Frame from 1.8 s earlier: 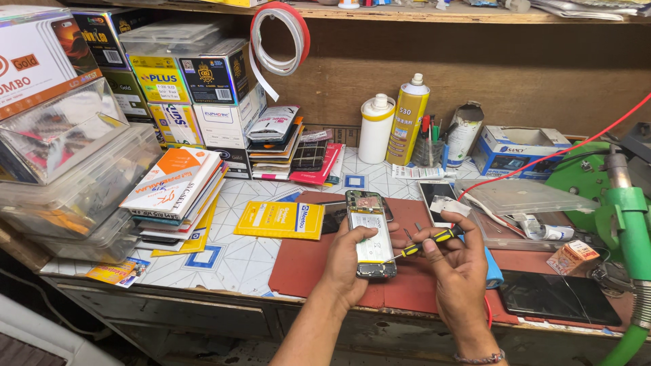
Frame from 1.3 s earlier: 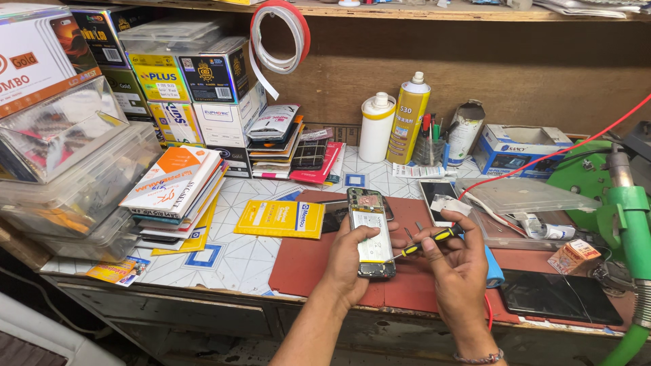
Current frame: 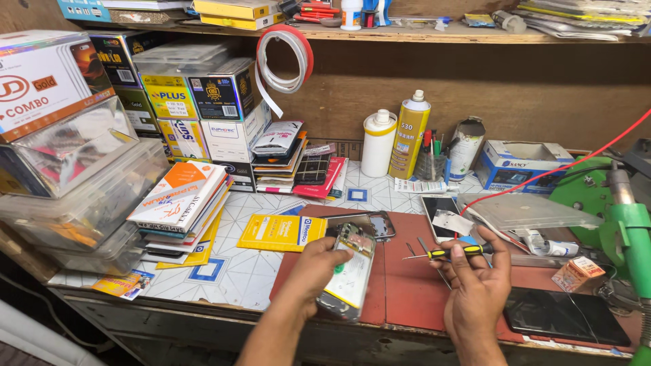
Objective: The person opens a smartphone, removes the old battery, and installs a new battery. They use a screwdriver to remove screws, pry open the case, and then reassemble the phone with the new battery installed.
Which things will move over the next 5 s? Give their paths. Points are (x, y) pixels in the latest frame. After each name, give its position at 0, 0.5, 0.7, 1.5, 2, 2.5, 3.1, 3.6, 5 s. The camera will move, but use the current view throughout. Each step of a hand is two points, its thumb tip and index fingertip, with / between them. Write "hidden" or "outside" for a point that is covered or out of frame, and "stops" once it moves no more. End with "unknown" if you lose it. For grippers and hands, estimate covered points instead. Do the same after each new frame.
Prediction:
smartphone with exposed battery and printed screen film: (349, 272) (371, 280) (372, 281) (369, 282) (370, 280) (369, 281) (370, 280) (368, 282) (363, 283)
yellow and black screwdriver: (450, 253) (438, 252) (428, 253) (383, 259) (386, 257) (385, 258) (377, 254) (375, 248) (369, 258)
left hand: (349, 254)/(356, 252) (380, 271)/(370, 248) (377, 268)/(368, 250) (335, 284)/(340, 280) (349, 305)/(345, 293) (347, 296)/(341, 290) (346, 293)/(342, 287) (349, 281)/(345, 279) (322, 242)/(342, 262)
right hand: (458, 248)/(478, 229) (445, 248)/(462, 223) (432, 250)/(446, 225) (384, 256)/(389, 226) (387, 255)/(393, 227) (386, 257)/(396, 226) (375, 262)/(397, 212) (374, 254)/(393, 211) (365, 268)/(378, 222)

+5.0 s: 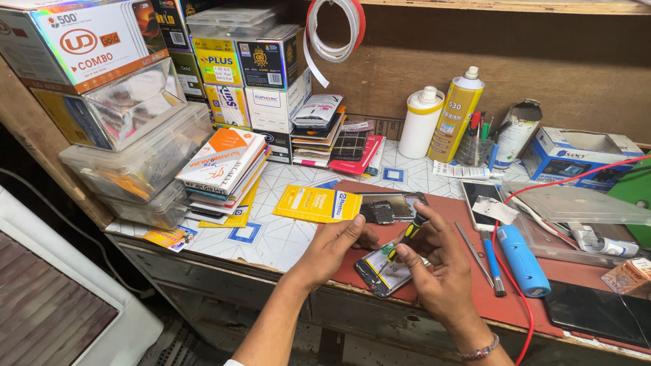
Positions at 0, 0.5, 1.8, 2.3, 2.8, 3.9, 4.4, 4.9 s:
yellow and black screwdriver: (404, 239) (402, 240) (392, 245) (393, 245) (389, 249) stops
right hand: (398, 249)/(416, 205) (396, 250)/(415, 207) (384, 256)/(400, 211) (378, 251)/(388, 209) (383, 253)/(379, 213) (385, 250)/(383, 211) stops

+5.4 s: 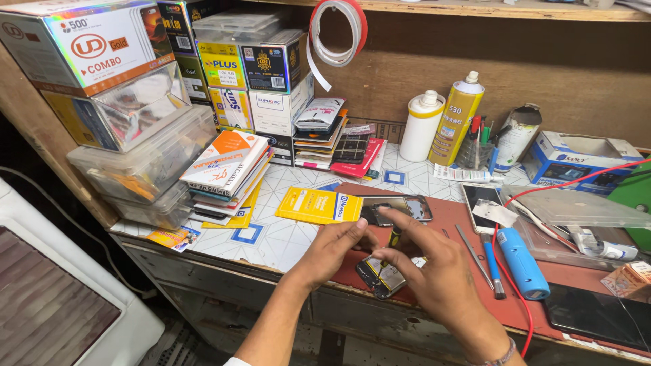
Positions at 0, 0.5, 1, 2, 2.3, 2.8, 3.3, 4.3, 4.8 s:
smartphone with exposed battery and printed screen film: (393, 264) (405, 262) (409, 266) (401, 236) (396, 231) (397, 231) (399, 231) (395, 234) (393, 228)
yellow and black screwdriver: (392, 244) (464, 228) (478, 239) hidden hidden hidden hidden hidden hidden
left hand: (360, 222)/(375, 245) (403, 286)/(388, 253) (389, 296)/(400, 251) (390, 235)/(402, 224) (388, 230)/(403, 218) (389, 231)/(404, 219) (391, 231)/(406, 219) (382, 228)/(397, 210) (374, 220)/(389, 203)
right hand: (381, 256)/(385, 210) (458, 221)/(472, 226) (469, 230)/(476, 229) (450, 221)/(446, 214) (431, 231)/(423, 226) (421, 240)/(412, 241) (422, 240)/(414, 240) (422, 243)/(412, 244) (411, 248)/(408, 237)

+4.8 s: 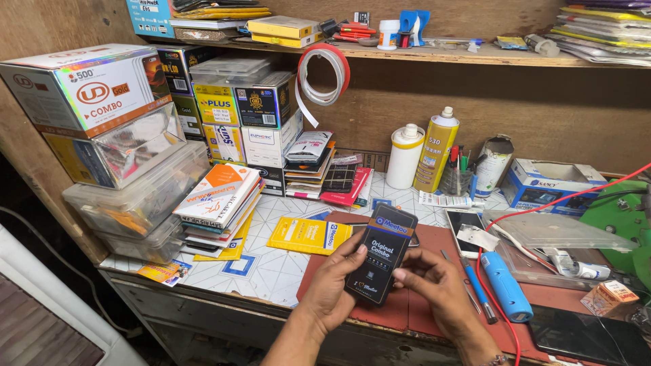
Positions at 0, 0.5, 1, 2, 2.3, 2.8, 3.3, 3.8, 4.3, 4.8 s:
left hand: (362, 247)/(377, 230) (356, 238)/(396, 245) (354, 239)/(397, 249) (355, 238)/(398, 247) (365, 250)/(399, 248) (364, 273)/(398, 251) (366, 278)/(396, 251) (365, 287)/(398, 251) (371, 281)/(398, 250) (376, 264)/(393, 254)
right hand: (399, 273)/(397, 263) (404, 269)/(403, 253) (388, 285)/(393, 248) (398, 281)/(396, 244) (391, 291)/(401, 238) (384, 291)/(392, 247) (387, 291)/(400, 239) (391, 294)/(399, 240) (386, 283)/(398, 241) (392, 274)/(393, 249)

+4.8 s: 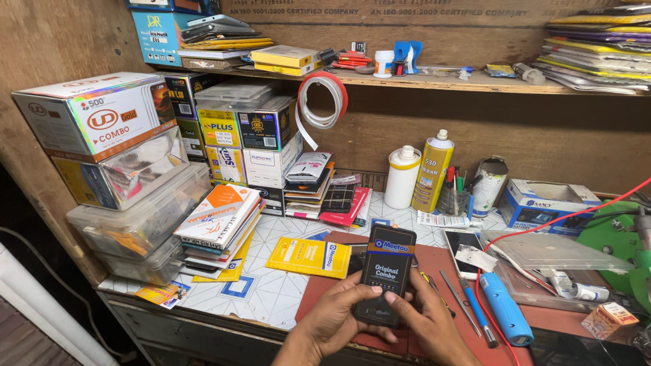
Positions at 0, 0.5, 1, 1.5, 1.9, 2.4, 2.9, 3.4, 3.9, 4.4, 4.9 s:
left hand: (375, 288)/(392, 276) (373, 282)/(392, 277) (373, 284)/(392, 276) (362, 264)/(401, 278) (356, 261)/(399, 270) (348, 255)/(398, 270) (359, 259)/(403, 272) (349, 256)/(399, 270) (361, 261)/(406, 276) stops
right hand: (392, 297)/(392, 271) (397, 291)/(394, 270) (391, 296)/(392, 272) (409, 286)/(437, 241) (407, 295)/(433, 252) (390, 321)/(424, 237) (395, 313)/(441, 237) (393, 319)/(433, 234) (399, 298)/(439, 239) (431, 288)/(421, 301) (410, 290)/(436, 247)

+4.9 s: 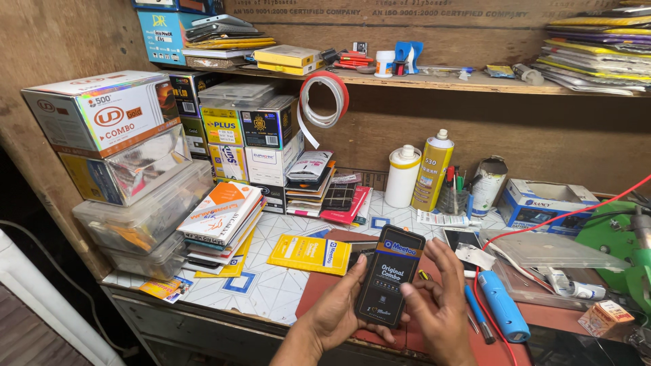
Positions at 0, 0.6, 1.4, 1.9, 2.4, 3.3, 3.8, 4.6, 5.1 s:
right hand: (407, 286)/(432, 245) (385, 283)/(447, 231) (394, 286)/(443, 234) (389, 302)/(404, 253) (395, 294)/(395, 263) (390, 321)/(402, 253) (398, 320)/(403, 253) (395, 288)/(398, 265) (418, 285)/(415, 254)

